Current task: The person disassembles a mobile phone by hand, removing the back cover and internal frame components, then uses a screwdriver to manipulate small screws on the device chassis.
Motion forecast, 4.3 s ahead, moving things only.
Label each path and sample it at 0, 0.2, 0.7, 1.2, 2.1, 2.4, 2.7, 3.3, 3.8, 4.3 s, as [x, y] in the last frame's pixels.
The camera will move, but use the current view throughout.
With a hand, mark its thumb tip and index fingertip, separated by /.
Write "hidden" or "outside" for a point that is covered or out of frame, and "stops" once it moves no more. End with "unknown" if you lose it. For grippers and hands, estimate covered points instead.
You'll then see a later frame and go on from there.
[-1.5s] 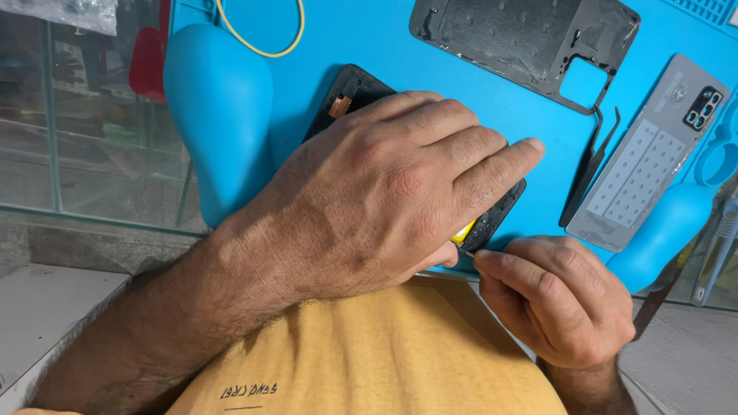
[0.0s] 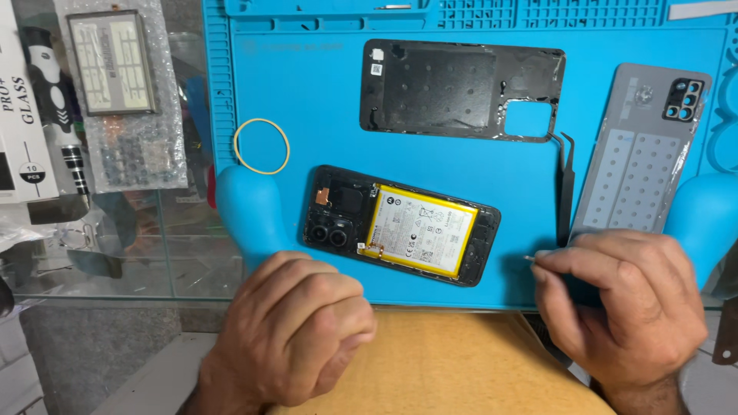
opened phone with yellow-edged battery: [399, 226] [399, 226] [399, 226] [379, 227] [364, 266] stops
black phone back cover: [461, 90] [461, 90] [461, 90] [461, 90] [461, 90] [461, 90] [461, 90] [460, 85] [457, 82] [455, 25]
small metal screwdriver bit: [530, 258] [527, 240] [534, 242] stops
left hand: [362, 318]/[359, 314] [290, 306]/[304, 306] [344, 285]/[295, 274] [335, 233]/[313, 231] [374, 83]/[328, 102] [366, 81]/[349, 82] [400, 120]/[348, 48] [415, 128]/[396, 13] [416, 130]/[373, 12] [366, 24]/outside
right hand: [542, 254]/[554, 258] [536, 239]/[550, 240] [528, 257]/[544, 207] [498, 286]/[476, 250] [595, 87]/[610, 92] [582, 88]/[588, 89] [579, 91]/[584, 89] [522, 148]/[559, 47] [519, 149]/[562, 44] [545, 59]/outside

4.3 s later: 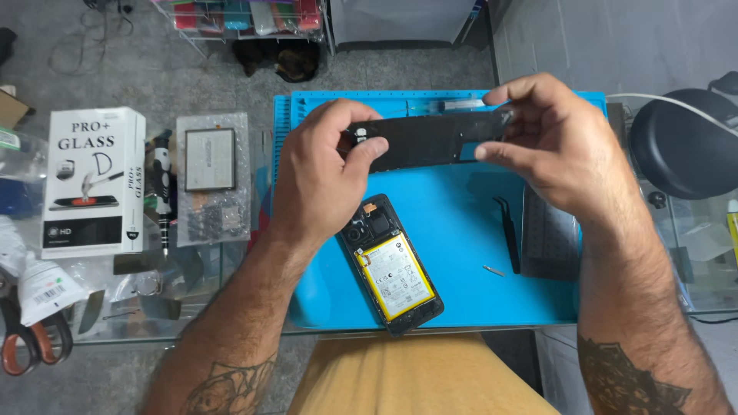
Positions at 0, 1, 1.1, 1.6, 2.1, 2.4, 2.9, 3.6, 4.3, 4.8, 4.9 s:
black phone back cover: [427, 139] [412, 178] [414, 181] [416, 173] [428, 202] [427, 203] [406, 176] [389, 157] [384, 139] stops
left hand: [382, 139]/[377, 121] [395, 163]/[397, 122] [399, 164]/[403, 121] [407, 173]/[418, 130] [408, 184]/[433, 150] [401, 182]/[435, 153] [379, 158]/[378, 128] [356, 138]/[354, 123] [351, 122]/[347, 121] [348, 118]/[343, 126] [346, 117]/[343, 128]
right hand: [476, 155]/[490, 106] [405, 117]/[422, 105] [412, 110]/[425, 115] [442, 116]/[438, 136] [467, 143]/[468, 135] [472, 144]/[470, 130] [524, 110]/[518, 114] [530, 64]/[536, 7] [419, 126]/[421, 137] stops

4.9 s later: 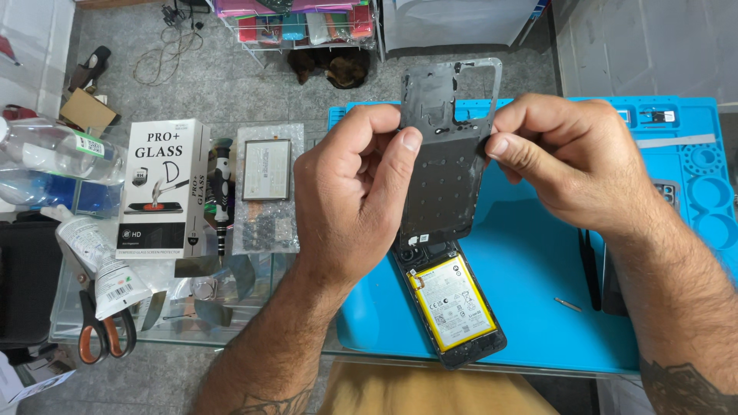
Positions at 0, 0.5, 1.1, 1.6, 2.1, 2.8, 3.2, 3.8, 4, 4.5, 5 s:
black phone back cover: [444, 156] [445, 159] [446, 164] [467, 134] [478, 113] [485, 99] [494, 90] [504, 89] [504, 90] [511, 78] [510, 83]
left hand: [410, 134]/[404, 145] [410, 134]/[405, 147] [414, 137]/[408, 154] [428, 142]/[428, 149] [446, 168]/[434, 138] [439, 169]/[435, 130] [450, 174]/[445, 150] [435, 170]/[441, 136] [426, 157]/[444, 133] [415, 160]/[445, 123] [447, 165]/[429, 173]
right hand: [487, 143]/[493, 156] [490, 146]/[496, 159] [487, 148]/[494, 164] [507, 111]/[513, 126] [520, 95]/[524, 115] [534, 80]/[535, 100] [542, 74]/[543, 94] [501, 124]/[513, 133] [501, 121]/[523, 133] [509, 111]/[516, 116] [508, 110]/[512, 117]

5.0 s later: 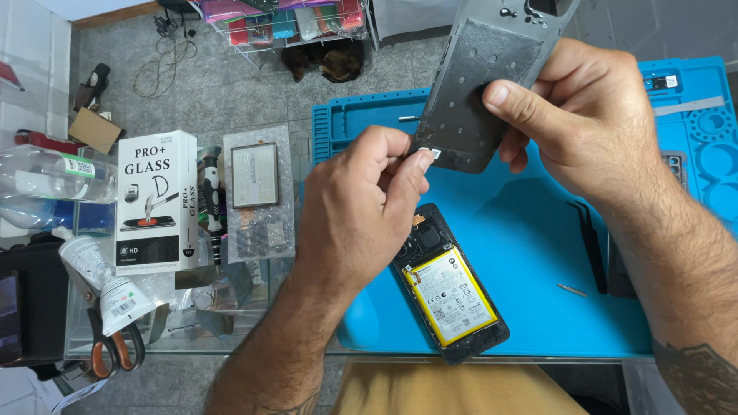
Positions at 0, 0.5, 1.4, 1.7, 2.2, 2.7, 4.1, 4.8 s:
black phone back cover: [488, 63] [482, 71] [507, 49] [505, 53] [491, 67] [489, 68] [525, 27] [521, 32]
left hand: [428, 156]/[412, 165] [414, 158]/[405, 161] [421, 133]/[416, 128] [413, 136]/[420, 136] [405, 161]/[405, 160] [401, 173]/[399, 167] [386, 166]/[383, 165] [306, 70]/[289, 14]
right hand: [489, 92]/[496, 99] [481, 98]/[489, 98] [501, 73]/[507, 77] [496, 80]/[500, 81] [483, 98]/[490, 95] [482, 95]/[490, 98] [521, 57]/[525, 60] [524, 51]/[531, 52]

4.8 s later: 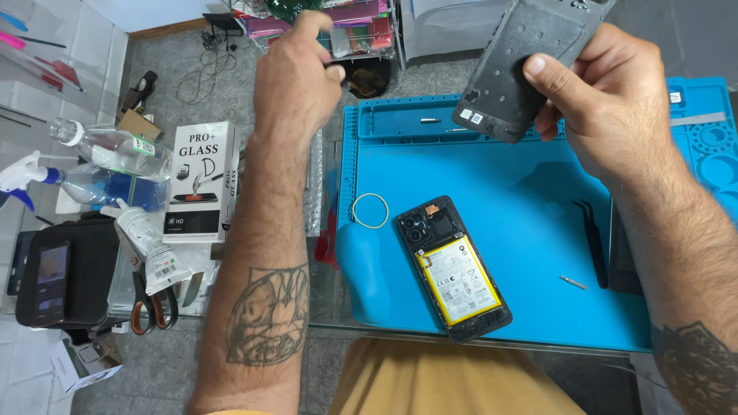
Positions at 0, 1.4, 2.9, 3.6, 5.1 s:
black phone back cover: [528, 46] [506, 32] [504, 46] [438, 14] [445, 61]
left hand: [341, 75]/[331, 28] [436, 110]/[439, 117] [417, 131]/[422, 135] [420, 93]/[407, 107] [456, 143]/[457, 140]
right hand: [531, 62]/[538, 63] [481, 93]/[473, 87] [468, 111]/[472, 101] [488, 101]/[475, 100] [484, 124]/[488, 111]

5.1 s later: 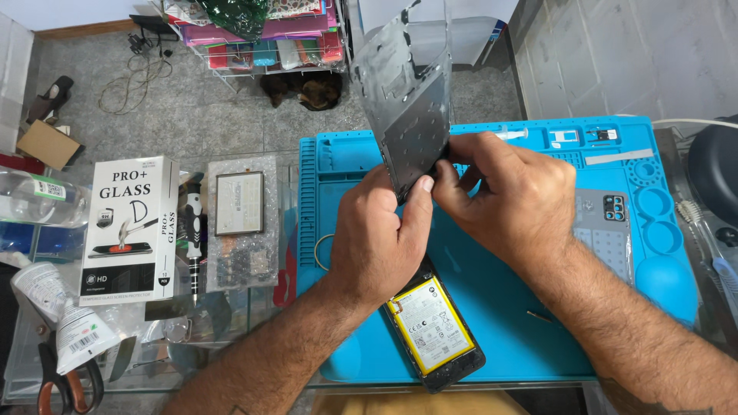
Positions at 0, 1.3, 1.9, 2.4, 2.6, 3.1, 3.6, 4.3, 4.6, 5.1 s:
black phone back cover: [408, 98] [390, 94] [403, 105] [390, 95] [360, 92] [410, 103] [415, 103] [403, 95] [407, 97] [379, 77]
left hand: [425, 185]/[425, 179] [419, 169]/[431, 162] [425, 183]/[426, 179] [418, 166]/[434, 164] [404, 158]/[429, 152] [427, 179]/[427, 190] [422, 182]/[425, 187] [423, 178]/[424, 191] [425, 185]/[419, 212] [408, 165]/[434, 166]
right hand: [449, 160]/[453, 149] [462, 149]/[448, 140] [448, 153]/[454, 157] [462, 144]/[449, 134] [465, 140]/[462, 142] [447, 153]/[454, 161] [455, 152]/[457, 157] [452, 143]/[451, 160] [447, 163]/[458, 167] [459, 143]/[457, 146]

